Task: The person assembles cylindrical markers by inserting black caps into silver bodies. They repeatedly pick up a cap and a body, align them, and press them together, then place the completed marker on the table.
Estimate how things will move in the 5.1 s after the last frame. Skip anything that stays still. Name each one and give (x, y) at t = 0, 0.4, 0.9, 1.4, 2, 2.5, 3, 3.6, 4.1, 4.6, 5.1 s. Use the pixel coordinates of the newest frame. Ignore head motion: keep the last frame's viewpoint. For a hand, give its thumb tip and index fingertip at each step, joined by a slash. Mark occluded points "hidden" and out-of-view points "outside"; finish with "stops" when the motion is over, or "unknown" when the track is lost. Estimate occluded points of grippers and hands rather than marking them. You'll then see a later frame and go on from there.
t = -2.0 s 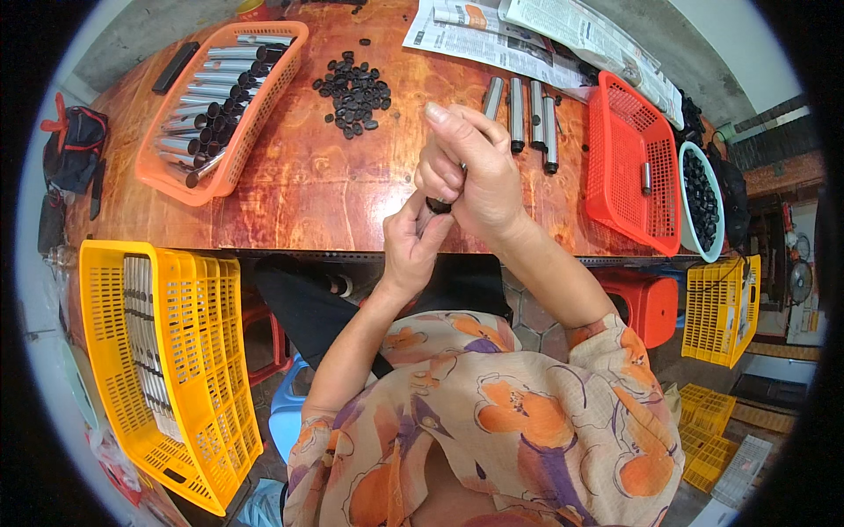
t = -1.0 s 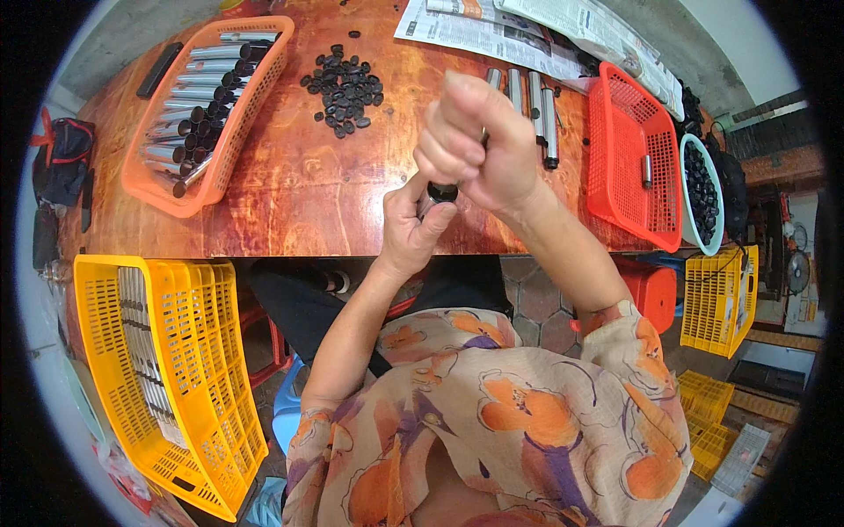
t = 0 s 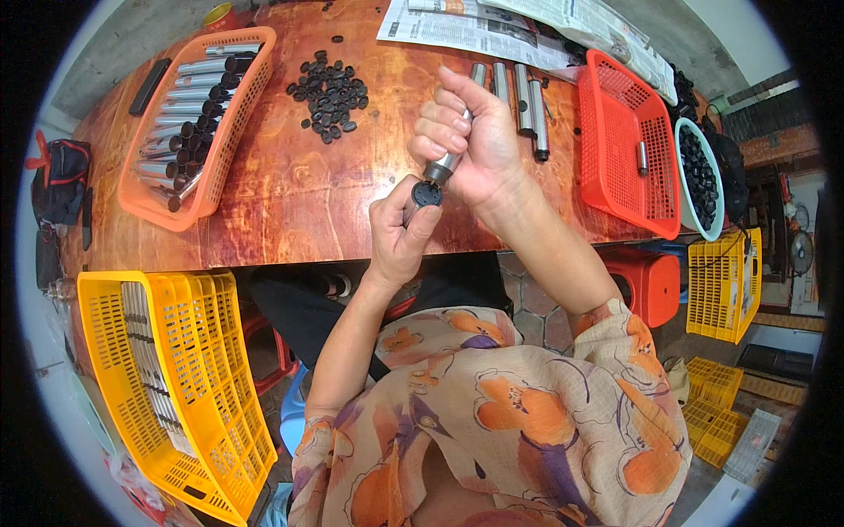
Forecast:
metal hand tool with black tip: (450, 149) (453, 148) (446, 166) (445, 166) (445, 165) (447, 151) (451, 160) (469, 174) (463, 187) (466, 166) (437, 190)
silver tube with black end: (419, 204) (421, 203) (424, 206) (411, 218) (419, 208) (414, 223) (427, 231) (440, 233) (440, 241) (435, 247) (424, 233)
left hand: (432, 209)/(429, 207) (435, 204)/(426, 209) (439, 207)/(435, 177) (461, 203)/(451, 206) (460, 199)/(427, 215) (429, 220)/(433, 231) (431, 231)/(443, 237) (439, 237)/(451, 240) (429, 236)/(450, 233) (417, 221)/(447, 219) (447, 221)/(433, 176)
right hand: (451, 68)/(475, 111) (456, 65)/(477, 113) (433, 91)/(454, 147) (436, 152)/(469, 174) (440, 71)/(466, 118) (439, 72)/(457, 105) (449, 70)/(472, 111) (467, 78)/(490, 137) (443, 136)/(482, 179) (400, 197)/(458, 202) (382, 242)/(435, 223)

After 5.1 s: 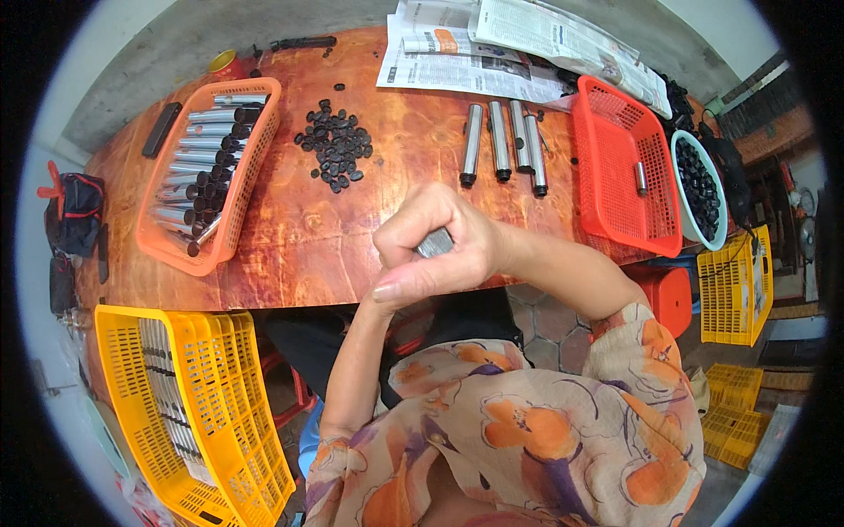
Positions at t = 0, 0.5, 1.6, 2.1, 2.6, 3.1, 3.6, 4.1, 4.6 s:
metal hand tool with black tip: (434, 244) (437, 224) hidden hidden (506, 183) (458, 175) (453, 180) (453, 181) (456, 195)
silver tube with black end: (428, 276) (422, 266) (268, 197) (261, 211) stops
silver tube with black end: (471, 144) (471, 144) (471, 144) (436, 189) (425, 231) (429, 235) stops
left hand: (452, 262)/(437, 219) (459, 243)/(447, 231) (281, 211)/(265, 202) (353, 191)/(333, 178) (436, 229)/(432, 233) stops
right hand: (387, 294)/(434, 273) (377, 240)/(420, 252) (453, 154)/(483, 160) (441, 215)/(452, 231) (518, 104)/(531, 156) (458, 98)/(480, 138) (451, 107)/(475, 142) (461, 100)/(484, 144) (460, 113)/(487, 166)

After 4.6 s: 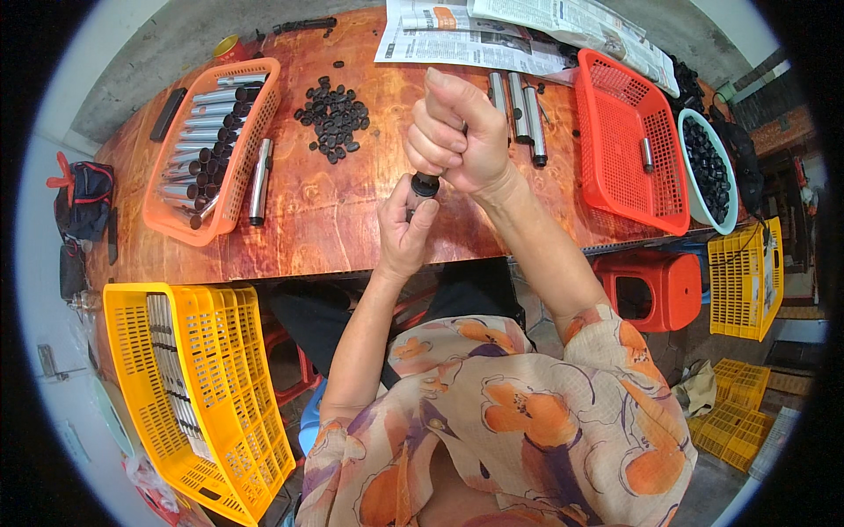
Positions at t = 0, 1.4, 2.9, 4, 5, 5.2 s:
metal hand tool with black tip: (439, 154) (424, 172) hidden (444, 142) (438, 145) (438, 149)
silver tube with black end: (419, 196) (417, 222) (279, 169) (273, 184) stops
silver tube with black end: (498, 103) (498, 103) (498, 103) (413, 194) stops
left hand: (432, 198)/(424, 204) (441, 204)/(432, 204) (286, 180)/(270, 164) (423, 199)/(423, 186) (426, 198)/(426, 196) (426, 198)/(429, 190)
right hand: (440, 73)/(471, 126) (377, 157)/(394, 189) (490, 135)/(512, 138) (448, 61)/(469, 103) (441, 62)/(464, 104) (443, 63)/(468, 110)

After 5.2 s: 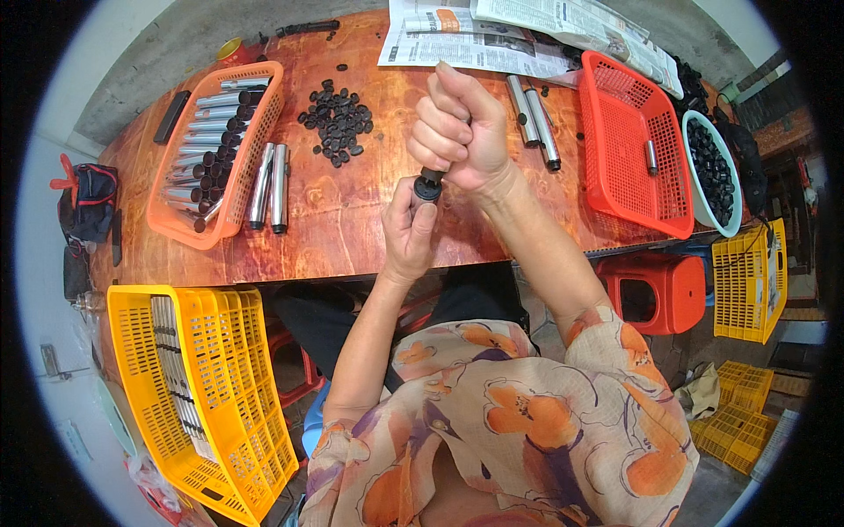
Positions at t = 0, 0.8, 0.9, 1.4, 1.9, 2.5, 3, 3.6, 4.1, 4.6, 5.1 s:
metal hand tool with black tip: (442, 154) (442, 149) (438, 151) (448, 175) (453, 161) hidden hidden (484, 207) (503, 143) (459, 152) (454, 150)
silver tube with black end: (422, 199) (425, 204) (421, 224) (433, 223) (431, 209) (290, 182) (287, 199) stops
silver tube with black end: (524, 111) (524, 111) (524, 111) (524, 111) (524, 111) (520, 104) (434, 165) (454, 219) (427, 189) (424, 202) (426, 201)
left hand: (430, 203)/(433, 195) (437, 207)/(441, 194) (455, 220)/(449, 199) (462, 214)/(451, 199) (460, 212)/(446, 197) (303, 201)/(293, 168) (414, 170)/(416, 162) (453, 233)/(442, 200) (446, 196)/(434, 192) (442, 210)/(428, 210) (444, 209)/(430, 209)
right hand: (446, 67)/(471, 115) (401, 135)/(445, 166) (396, 155)/(448, 178) (418, 133)/(452, 173) (429, 84)/(456, 129) (524, 119)/(534, 118) (452, 204)/(466, 202) (468, 232)/(473, 210) (450, 141)/(459, 149) (465, 73)/(478, 114) (463, 75)/(477, 115)

